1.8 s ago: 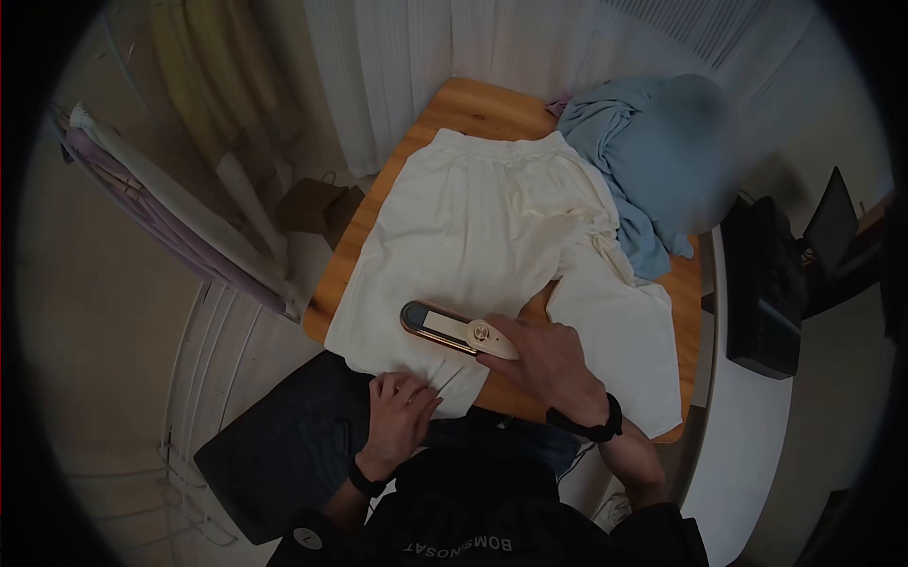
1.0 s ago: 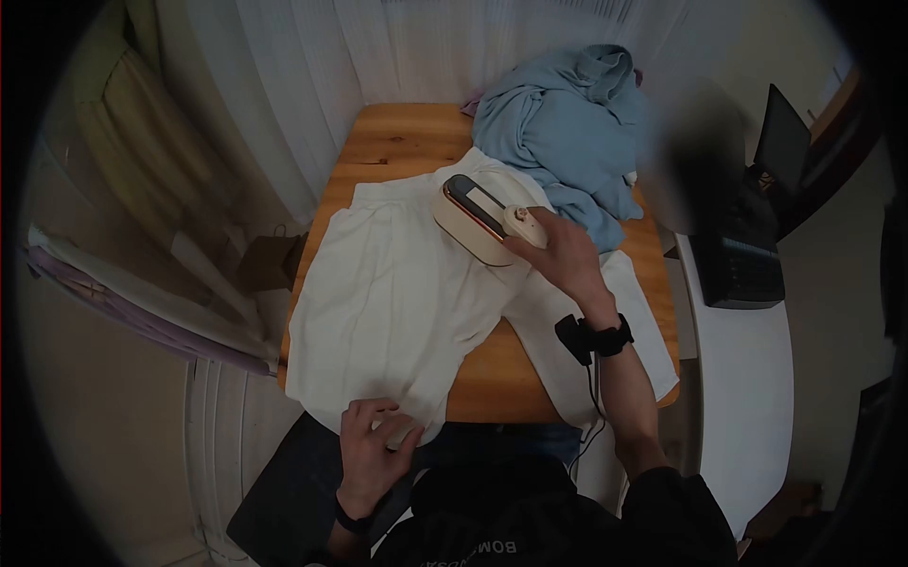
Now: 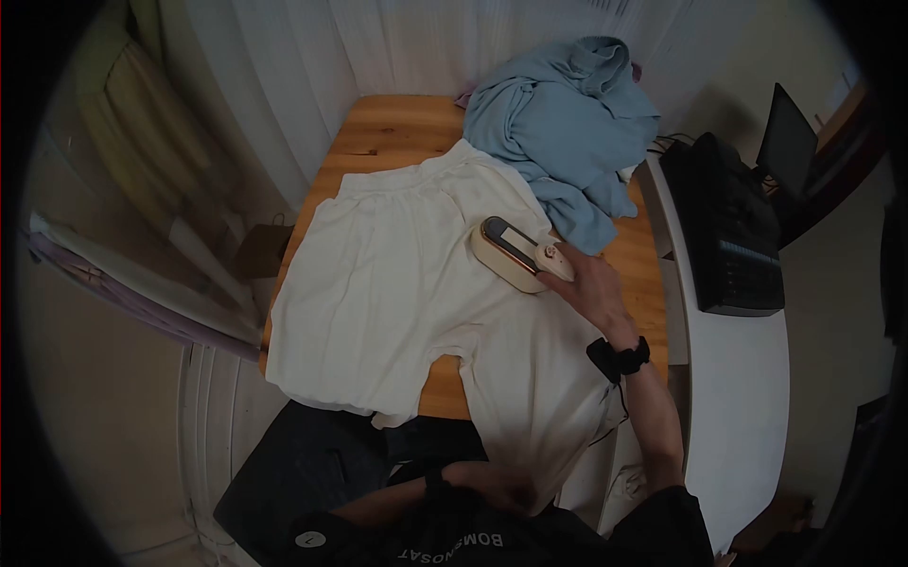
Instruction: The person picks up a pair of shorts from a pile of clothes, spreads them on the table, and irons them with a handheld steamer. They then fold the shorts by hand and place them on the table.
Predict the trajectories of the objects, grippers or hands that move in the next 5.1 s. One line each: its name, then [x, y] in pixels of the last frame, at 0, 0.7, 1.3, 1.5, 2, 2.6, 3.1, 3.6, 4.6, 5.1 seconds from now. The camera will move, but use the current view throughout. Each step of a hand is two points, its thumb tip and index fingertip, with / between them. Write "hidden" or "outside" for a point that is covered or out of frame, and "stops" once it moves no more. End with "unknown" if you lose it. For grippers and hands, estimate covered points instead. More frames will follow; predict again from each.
white shorts: [440, 283] [436, 290] [454, 303] [459, 306] [459, 299] [444, 311] [437, 311] [436, 304] [468, 306] [443, 276]
cream handheld steamer: [518, 255] [502, 326] [579, 234] [647, 253] [651, 275] stops
left hand: [527, 514]/[522, 511] [532, 464]/[543, 459] [523, 459]/[525, 454] [527, 436]/[527, 428] [503, 411]/[504, 401] [390, 239]/[387, 237] [376, 211]/[352, 196] [378, 199]/[367, 199] [393, 124]/[386, 123] [382, 134]/[375, 134]
right hand: [543, 281]/[554, 253] [542, 342]/[543, 306] [601, 268]/[615, 244] [660, 281]/[676, 267] [662, 293]/[677, 289] [644, 287]/[670, 254] [477, 193]/[502, 173] [485, 193]/[498, 185] [562, 140]/[574, 129] [510, 136]/[522, 135]

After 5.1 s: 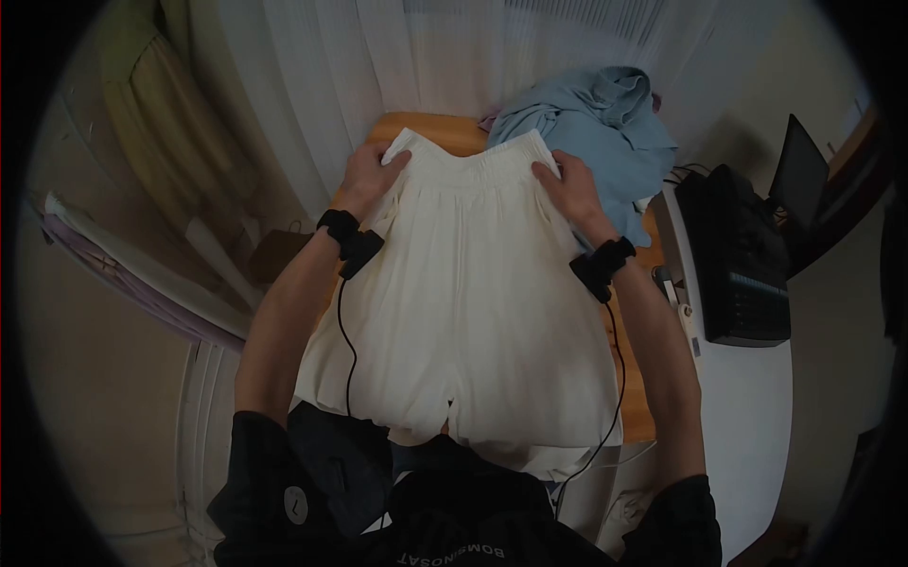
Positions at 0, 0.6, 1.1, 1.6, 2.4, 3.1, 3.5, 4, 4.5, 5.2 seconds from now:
white shorts: [461, 298] [449, 302] [451, 325] [458, 348] [465, 362] [415, 261] [377, 213] [431, 269] [427, 287] [446, 330]
left hand: [409, 154]/[401, 153] [394, 175]/[384, 179] [427, 172]/[424, 180] [454, 164]/[445, 158] [433, 272]/[406, 216] [388, 240]/[412, 210] [328, 147]/[344, 147] [381, 327]/[360, 286] [395, 395]/[395, 369] [420, 418]/[435, 402]
right hand: [534, 164]/[545, 163] [498, 189]/[508, 189] [458, 175]/[461, 183] [447, 184]/[446, 193] [429, 153]/[432, 175] outside/[438, 16] [510, 0]/[482, 3] [466, 106]/[451, 114] [483, 168]/[482, 175] [491, 433]/[486, 416]

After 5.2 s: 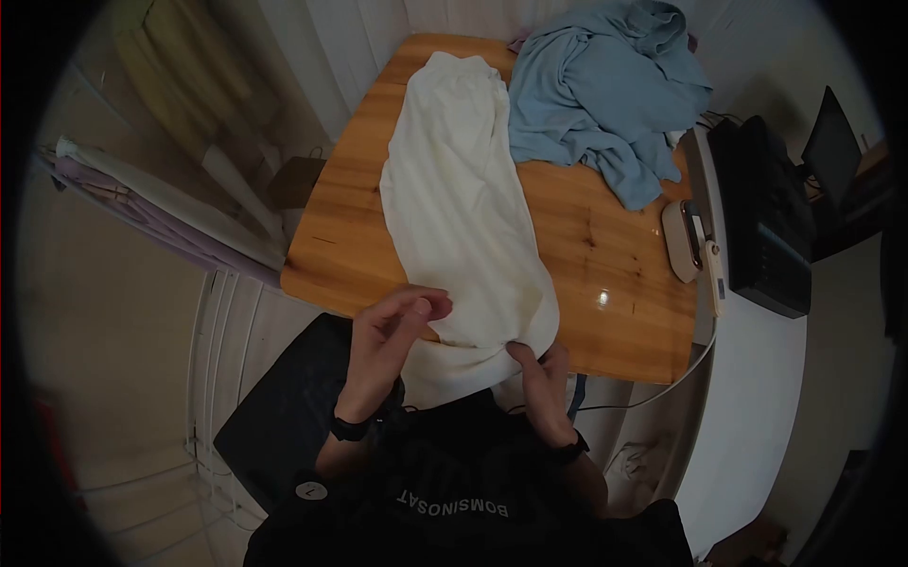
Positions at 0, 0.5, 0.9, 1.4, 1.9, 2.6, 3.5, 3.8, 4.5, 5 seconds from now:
white shorts: [465, 234] [478, 235] [511, 256] [504, 248] [484, 267] [536, 297] [553, 298] [524, 297] [503, 278] [593, 309]
left hand: [429, 313]/[447, 299] [446, 346]/[457, 341] [535, 432]/[547, 418] [516, 381]/[522, 370] [416, 362]/[433, 340] [489, 354]/[522, 345] [493, 326]/[526, 316] [434, 330]/[468, 321] [495, 403]/[498, 375] [563, 353]/[575, 356]
right hand: [504, 344]/[501, 326] [541, 371]/[547, 352] [609, 328]/[607, 307] [558, 403]/[583, 376] [490, 441]/[492, 426] [640, 371]/[645, 366] [626, 395]/[629, 383] [523, 448]/[529, 417] [542, 397]/[563, 363] [692, 321]/[702, 309]

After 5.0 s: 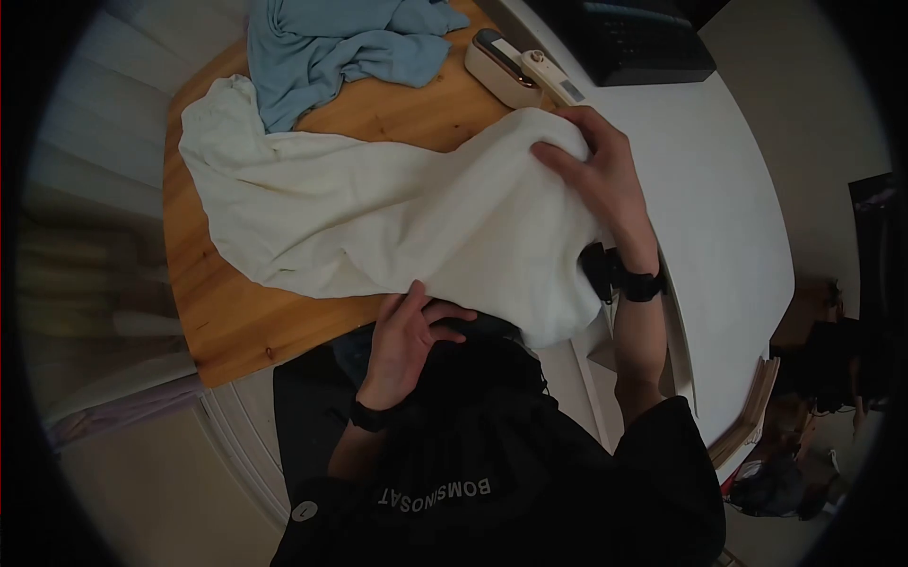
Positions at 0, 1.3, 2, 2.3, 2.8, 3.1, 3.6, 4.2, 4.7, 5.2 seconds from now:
white shorts: [404, 220] [412, 209] [369, 213] [403, 204] [351, 195] [352, 201] [383, 215] [341, 231] [306, 213] [345, 204]
left hand: [410, 284]/[435, 274] [355, 263]/[366, 257] [328, 340]/[344, 330] [209, 134]/[212, 136] [200, 175]/[188, 183] [180, 188]/[177, 193] [183, 185]/[182, 182] [157, 250]/[164, 256] [133, 215]/[143, 224] [161, 213]/[162, 223]
right hand: [539, 150]/[548, 127] [554, 250]/[574, 223] [617, 279]/[627, 267] [689, 305]/[690, 294] [733, 286]/[734, 280] [725, 240]/[724, 238] [711, 229]/[704, 225] [673, 168]/[665, 170] [702, 164]/[694, 166] [687, 172]/[678, 175]

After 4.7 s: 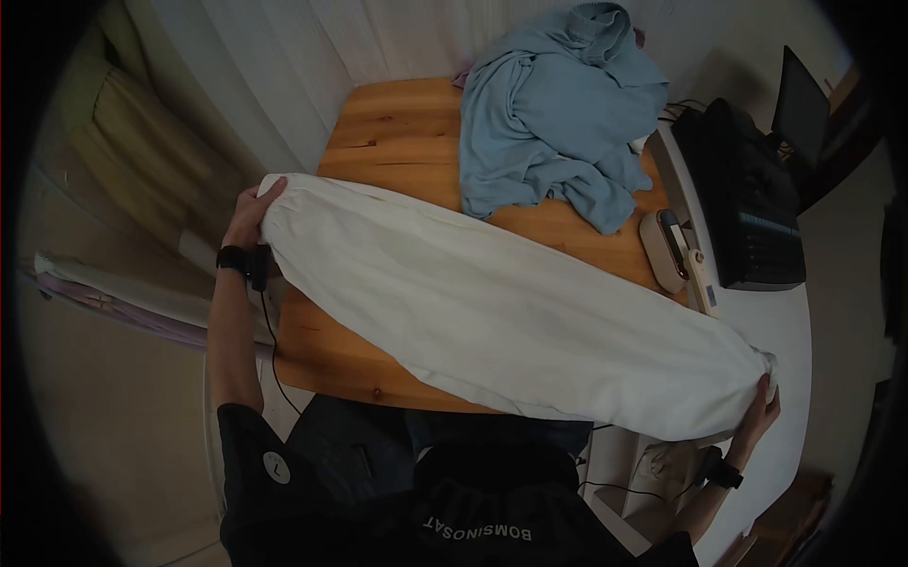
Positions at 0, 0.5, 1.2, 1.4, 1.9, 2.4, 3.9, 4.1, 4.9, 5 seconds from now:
white shorts: [504, 312] [527, 315] [499, 311] [489, 309] [526, 324] [536, 321] [473, 301] [466, 298] stops
left hand: [289, 182]/[292, 196] [311, 196]/[300, 202] [249, 185]/[239, 179] [263, 164]/[250, 160] [493, 335]/[484, 289] [441, 294]/[464, 248] [557, 359]/[567, 345] [523, 353]/[539, 342] [522, 377]/[485, 334] [517, 378]/[476, 336]
right hand: [768, 374]/[761, 371] [757, 378]/[748, 376] [725, 361]/[714, 368] [713, 355]/[703, 357] [705, 353]/[700, 344] [702, 352]/[703, 346] [572, 312]/[575, 266] [561, 328]/[568, 293] [544, 281]/[508, 264] [537, 277]/[501, 266]

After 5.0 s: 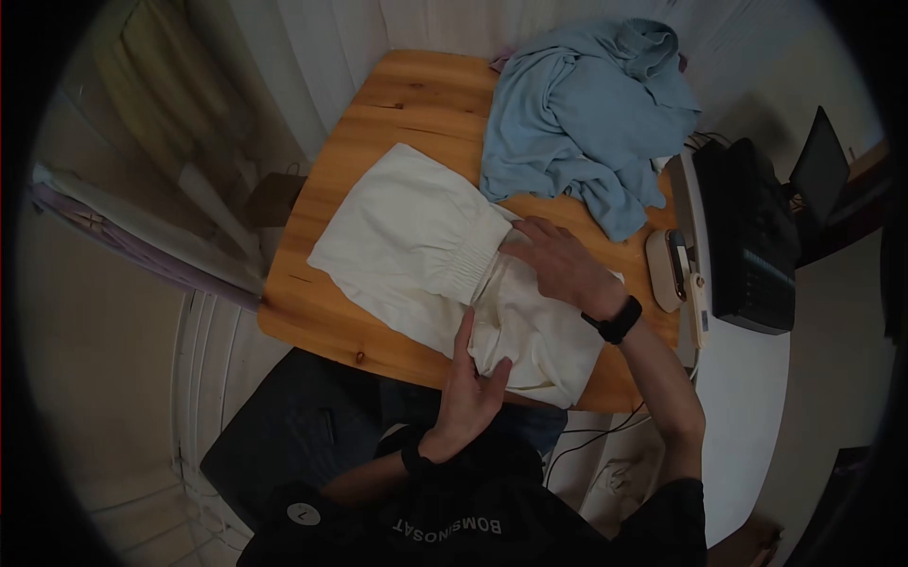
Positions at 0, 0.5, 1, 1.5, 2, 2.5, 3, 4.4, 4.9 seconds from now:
white shorts: [465, 276] [456, 275] [454, 273] [458, 272] [460, 270] [467, 273] [476, 275] [548, 314] [550, 318]
left hand: [510, 363]/[475, 314] [493, 371]/[478, 349] [470, 339]/[460, 340] [387, 283]/[391, 258] [351, 289]/[366, 280] [476, 310]/[474, 269] [360, 199]/[341, 194] [567, 415]/[582, 382] [547, 362]/[541, 315]
right hand: [543, 267]/[510, 250] [538, 268]/[536, 253] [543, 244]/[539, 221] [479, 257]/[502, 280] [478, 288]/[492, 289] [592, 343]/[600, 351] [591, 341]/[610, 330] [588, 358]/[600, 342] [533, 295]/[534, 249]

